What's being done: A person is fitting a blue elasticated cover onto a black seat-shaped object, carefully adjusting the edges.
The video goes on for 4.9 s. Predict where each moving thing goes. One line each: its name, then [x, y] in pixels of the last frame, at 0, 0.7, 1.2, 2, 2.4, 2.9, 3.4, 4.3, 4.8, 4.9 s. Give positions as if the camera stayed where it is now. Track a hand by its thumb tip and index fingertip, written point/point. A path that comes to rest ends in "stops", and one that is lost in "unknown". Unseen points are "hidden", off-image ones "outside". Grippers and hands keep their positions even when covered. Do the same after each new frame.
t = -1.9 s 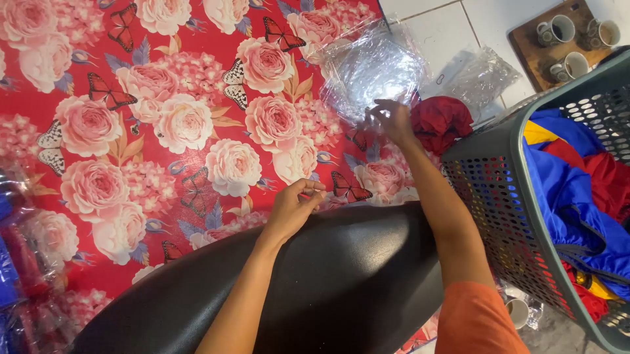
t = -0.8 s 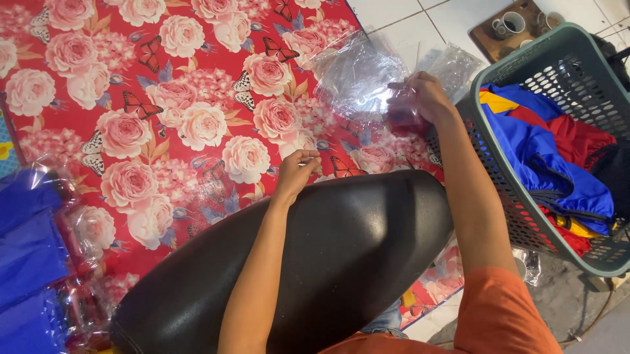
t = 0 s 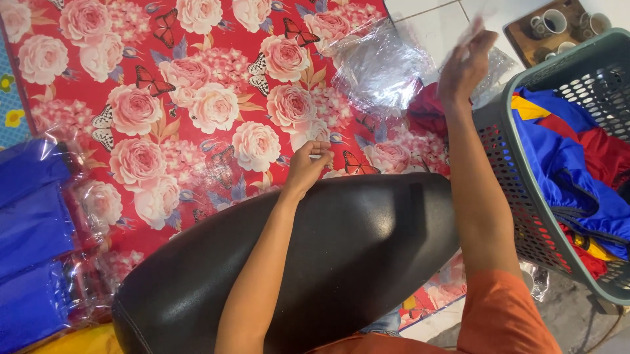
blue elasticated seat cover: [566, 177] [566, 177] [566, 177] [566, 177] [566, 177] [566, 177] [559, 182] outside outside outside
crumpled dark red cloth: [427, 110] [427, 110] [427, 110] [443, 104] [430, 101] stops
left hand: [331, 154]/[331, 149] [334, 156]/[332, 148] [335, 155]/[332, 150] [332, 157]/[330, 149] [332, 157]/[330, 150] [336, 157]/[335, 152] [334, 160]/[332, 150] [439, 269]/[435, 238] [269, 302]/[278, 248] [229, 312]/[243, 282]
right hand: [467, 42]/[467, 44] [359, 103]/[366, 98] [366, 92]/[378, 95] [438, 103]/[440, 98] [405, 122]/[413, 97] [592, 126]/[591, 122] [536, 174]/[550, 165] outside outside outside

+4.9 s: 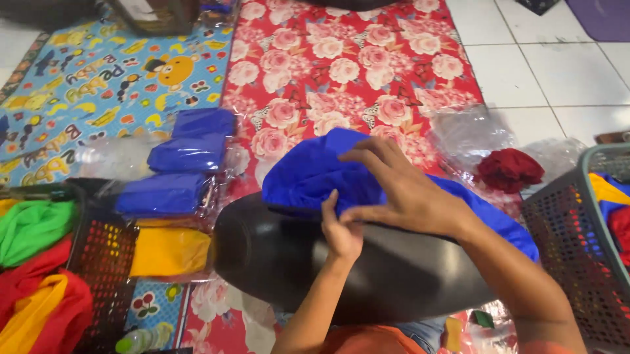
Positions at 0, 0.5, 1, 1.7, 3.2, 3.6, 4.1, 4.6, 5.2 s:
blue elasticated seat cover: [340, 177] [369, 204] [369, 216] [368, 220] [365, 233] [368, 227] [366, 222] [354, 228] [339, 229]
left hand: [334, 192]/[347, 181] [287, 237]/[290, 231] [225, 253]/[225, 253] [228, 263]/[227, 255] [328, 297]/[338, 287] [366, 274]/[379, 262] [383, 269]/[383, 265] [361, 269]/[364, 267] [345, 260]/[345, 264]
right hand: [346, 222]/[339, 160] [381, 238]/[377, 227] [374, 262]/[372, 254] [398, 246]/[396, 244] [383, 285]/[381, 267] [398, 294]/[384, 264] [396, 267]/[395, 260] [393, 266]/[391, 262] [377, 252]/[375, 264]

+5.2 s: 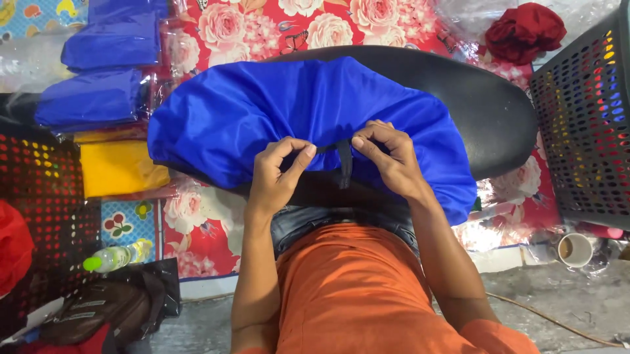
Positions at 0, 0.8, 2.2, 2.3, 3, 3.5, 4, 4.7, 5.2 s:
blue elasticated seat cover: [310, 118] [316, 115] [335, 113] [337, 114] [334, 116] [320, 120] [309, 120] [335, 119] [326, 118]
left hand: [313, 148]/[315, 153] [332, 157]/[339, 140] [336, 151]/[336, 162] [351, 163]/[342, 155] [312, 142]/[322, 153] [324, 168]/[329, 157] [303, 147]/[310, 163] [368, 171]/[361, 160] [354, 142]/[356, 152]
right hand: [354, 135]/[352, 151] [356, 142]/[351, 139] [379, 146]/[378, 158] [381, 146]/[381, 158] [431, 131]/[427, 144] [405, 151]/[407, 141] [407, 138]/[404, 151] [409, 144]/[410, 157] [430, 141]/[427, 152]

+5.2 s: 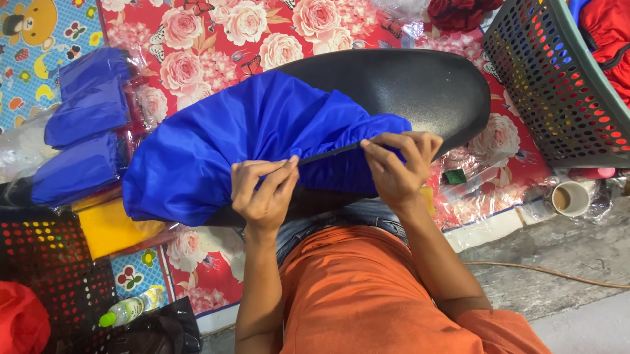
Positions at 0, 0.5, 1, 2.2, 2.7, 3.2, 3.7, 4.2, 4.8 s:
blue elasticated seat cover: [261, 140] [250, 143] [242, 145] [252, 143] [246, 144] [247, 142] [246, 146] stops
left hand: [294, 154]/[297, 163] [255, 169]/[263, 177] [285, 166]/[285, 165] [289, 183]/[285, 154] [312, 153]/[317, 159] [266, 167]/[273, 172] [257, 172]/[262, 176] [269, 165]/[279, 175] [259, 164]/[262, 163]
right hand: [364, 135]/[366, 146] [393, 131]/[393, 137] [358, 148]/[356, 144] [382, 133]/[382, 145] [367, 139]/[367, 148] [381, 129]/[380, 138] [380, 127]/[381, 136] [368, 133]/[367, 153] [360, 143]/[362, 141]

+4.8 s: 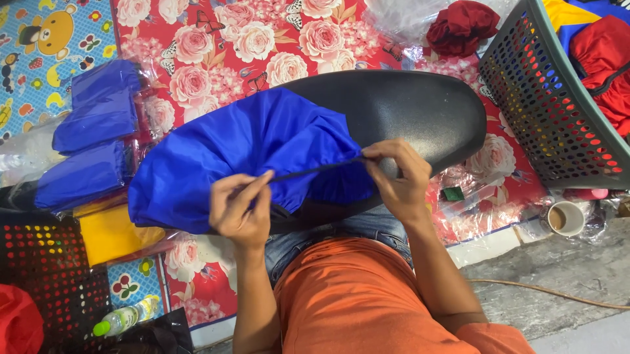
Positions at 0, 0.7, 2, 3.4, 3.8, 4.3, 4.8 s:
blue elasticated seat cover: [251, 157] [252, 158] [295, 184] [313, 179] stops
left hand: [265, 174]/[268, 173] [313, 164]/[314, 170] [279, 177]/[277, 169] [281, 164]/[283, 170] [210, 180]/[216, 182] [298, 204]/[288, 192] [295, 183]/[292, 182]
right hand: [362, 157]/[364, 154] [365, 157]/[368, 166] [368, 147]/[361, 151] [372, 150]/[366, 152] [374, 150]/[367, 153] [370, 153]/[365, 156] [370, 153]/[363, 155]

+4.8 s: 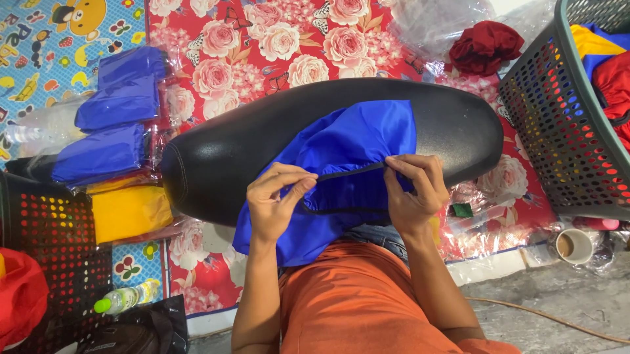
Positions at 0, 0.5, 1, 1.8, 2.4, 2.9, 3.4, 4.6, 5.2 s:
left hand: [316, 178]/[314, 177] [296, 165]/[302, 173] [268, 158]/[271, 163] [300, 203]/[293, 181] [195, 201]/[205, 208] [275, 220]/[254, 192] [316, 185]/[319, 184] [210, 246]/[194, 235] [198, 231]/[189, 225]
right hand: [392, 157]/[386, 158] [389, 162]/[383, 162] [386, 164]/[382, 166] [379, 178]/[379, 177] [381, 168]/[375, 172] [380, 167]/[374, 168] [383, 169]/[378, 169] stops

